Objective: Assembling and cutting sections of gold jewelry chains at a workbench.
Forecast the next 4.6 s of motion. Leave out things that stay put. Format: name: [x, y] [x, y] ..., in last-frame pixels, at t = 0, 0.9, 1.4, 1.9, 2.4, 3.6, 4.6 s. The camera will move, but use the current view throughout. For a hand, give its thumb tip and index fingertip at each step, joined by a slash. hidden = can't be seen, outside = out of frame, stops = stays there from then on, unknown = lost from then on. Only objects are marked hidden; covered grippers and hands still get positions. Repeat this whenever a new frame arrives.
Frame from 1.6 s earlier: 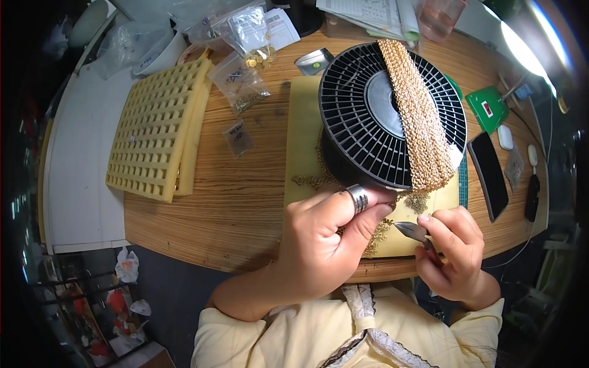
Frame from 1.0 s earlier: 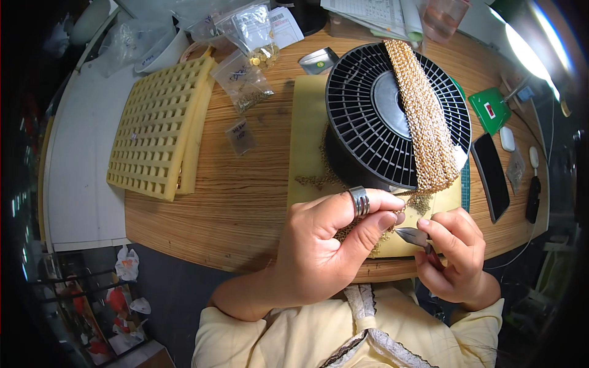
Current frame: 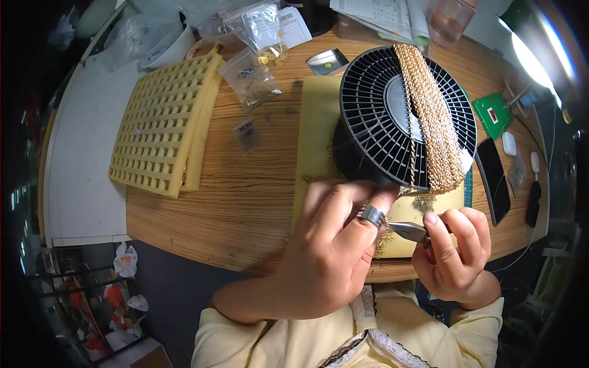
red-handled pliers: [418, 235] [412, 234] [426, 229] [449, 235] [452, 232] [439, 231] [443, 229]
gold chain strand: [387, 219] [385, 215] [360, 196] [352, 199] [363, 208] [377, 228] [376, 229]
left hand: [370, 230]/[390, 192] [364, 224]/[375, 179] [352, 205]/[356, 174] [342, 207]/[339, 202] [354, 214]/[347, 214] [364, 229]/[381, 213] [355, 232]/[382, 209]
right hand: [424, 243]/[423, 213] [417, 251]/[415, 216] [434, 246]/[433, 212] [457, 254]/[457, 226] [459, 251]/[460, 223] [452, 250]/[449, 224] [455, 247]/[452, 220]

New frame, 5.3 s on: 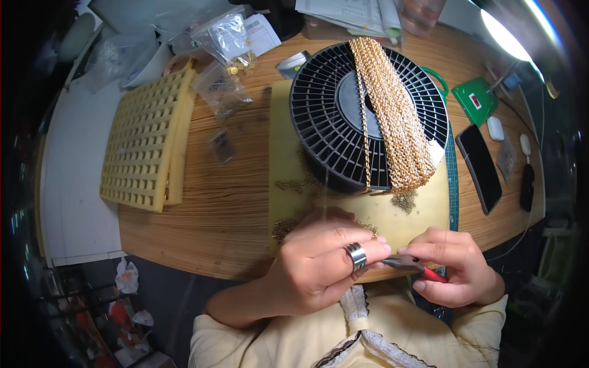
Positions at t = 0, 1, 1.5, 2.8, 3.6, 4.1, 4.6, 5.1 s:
red-handled pliers: [414, 267] [407, 254] [406, 247] [401, 254] [412, 246] [407, 245] [409, 248] [410, 240]
gold chain strand: [372, 232] [374, 249] [369, 242] [363, 245] [373, 234] [377, 220] stops
left hand: [376, 263]/[386, 245] [374, 252]/[382, 225] [349, 245]/[370, 215] [354, 234]/[358, 224] [369, 205]/[368, 191] [364, 225]/[366, 213] [363, 229]/[365, 220] [361, 232]/[366, 217]
right hand: [415, 286]/[400, 255] [415, 267]/[406, 235] [416, 264]/[407, 230] [409, 269]/[395, 237] [416, 258]/[410, 227] [411, 259]/[402, 228] [409, 267]/[398, 234] [415, 250]/[408, 220]

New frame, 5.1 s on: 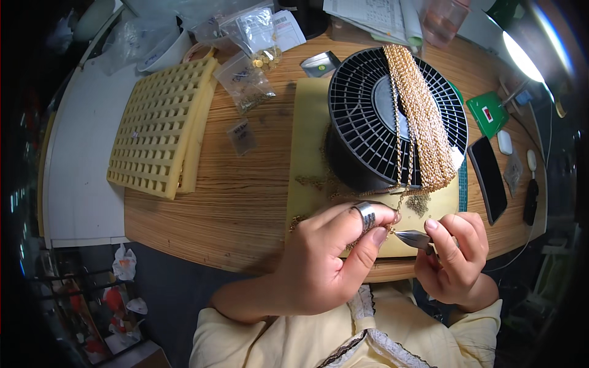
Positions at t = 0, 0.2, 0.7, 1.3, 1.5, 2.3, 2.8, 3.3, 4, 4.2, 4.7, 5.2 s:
red-handled pliers: [421, 241] [416, 241] [415, 243] [415, 244] [414, 245] [413, 241] [439, 231] [439, 225] [425, 249] [419, 258] [419, 255] [415, 251]
gold chain strand: [394, 221] [386, 226] [383, 229] [384, 227] [384, 227] [354, 214] [360, 207] [363, 211] [392, 232] [389, 236] [389, 242] [382, 243]
left hand: [380, 229]/[385, 215] [370, 234]/[388, 206] [363, 231]/[386, 205] [353, 247]/[382, 201] [363, 240]/[383, 196] [340, 205]/[345, 167] [353, 223]/[348, 223] [356, 225]/[354, 221] [378, 247]/[391, 232] [386, 250]/[395, 235] [386, 257]/[396, 240] [373, 244]/[395, 226]
right hand: [424, 251]/[423, 220] [425, 248]/[421, 221] [427, 248]/[422, 224] [437, 241]/[424, 228] [423, 251]/[418, 226] [424, 257]/[419, 222] [452, 250]/[448, 223] [449, 246]/[446, 218] [432, 266]/[428, 236] [421, 276]/[414, 242] [426, 268]/[420, 235] [427, 258]/[421, 232]

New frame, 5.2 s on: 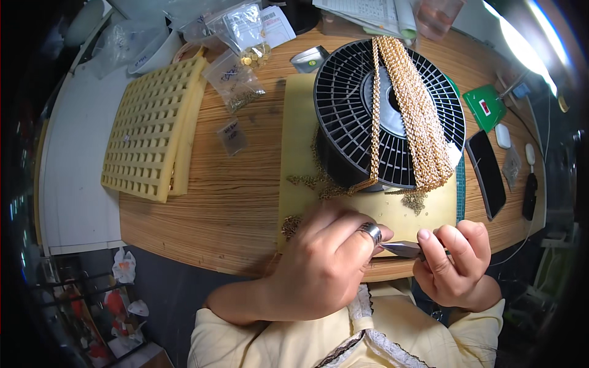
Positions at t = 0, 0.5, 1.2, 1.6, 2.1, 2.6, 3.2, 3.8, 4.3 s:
gold chain strand: [377, 243] [383, 237] [394, 239] [387, 230] [391, 217] [389, 221] [391, 227] [384, 215] [383, 214]
left hand: [368, 245]/[390, 226] [375, 235]/[378, 227] [380, 239]/[383, 235] [382, 203]/[381, 189] [376, 215]/[377, 205] [374, 222]/[379, 211] [376, 236]/[393, 215] [356, 227]/[367, 188] [360, 222]/[364, 188]
right hand: [424, 257]/[418, 232] [416, 267]/[411, 237] [417, 271]/[413, 238] [421, 256]/[420, 226] [416, 256]/[411, 225] [413, 265]/[408, 232] [419, 254]/[417, 224] [409, 260]/[408, 226] [406, 261]/[405, 228]

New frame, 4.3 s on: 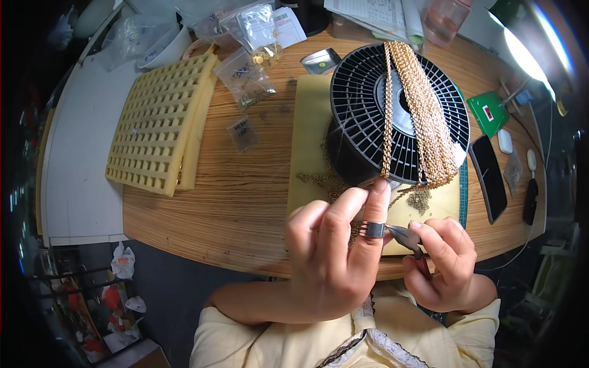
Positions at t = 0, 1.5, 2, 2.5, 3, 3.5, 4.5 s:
red-handled pliers: [411, 242] [439, 226] [425, 252] [421, 253] [422, 252] [423, 253] [418, 255]
gold chain strand: [390, 212] [380, 229] [395, 237] [394, 242] [389, 236] [393, 241] [392, 244]
left hand: [369, 218]/[374, 185] [373, 236]/[385, 222] [389, 236]/[398, 224] [391, 248]/[400, 230] [381, 236]/[398, 215] [365, 242]/[409, 210] [391, 231]/[399, 228]
right hand: [410, 260]/[411, 225] [450, 246]/[449, 220] [426, 275]/[423, 239] [421, 275]/[418, 240] [424, 265]/[423, 233] [425, 269]/[424, 237] [424, 270]/[418, 239]

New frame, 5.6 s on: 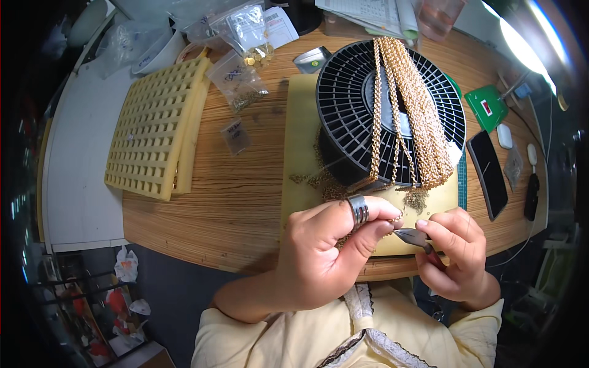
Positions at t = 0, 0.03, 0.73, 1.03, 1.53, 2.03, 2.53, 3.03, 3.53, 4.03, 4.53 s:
red-handled pliers: [420, 239] [422, 240] [415, 238] [411, 238] [415, 239] [444, 231] [439, 225] [437, 224] [428, 234] [422, 248] [419, 253]
gold chain strand: [396, 219] [394, 221] [382, 220] [383, 212] [377, 209] [342, 202] [351, 193] [374, 225] [380, 230] [392, 238] [382, 239]
left hand: [379, 219]/[382, 209] [380, 219]/[384, 211] [360, 232]/[382, 195] [356, 219]/[365, 179] [360, 226]/[363, 181] [336, 204]/[326, 194] [353, 227]/[354, 218] [356, 230]/[371, 220] [378, 235]/[383, 224] [383, 242]/[393, 229] [375, 241]/[400, 207]
right hand: [423, 254]/[419, 222] [422, 256]/[418, 222] [432, 243]/[424, 219] [420, 252]/[418, 218] [425, 256]/[422, 220] [453, 251]/[452, 220] [451, 245]/[449, 220] [450, 243]/[447, 216] [442, 253]/[436, 223] [430, 262]/[427, 227] [422, 270]/[419, 236]

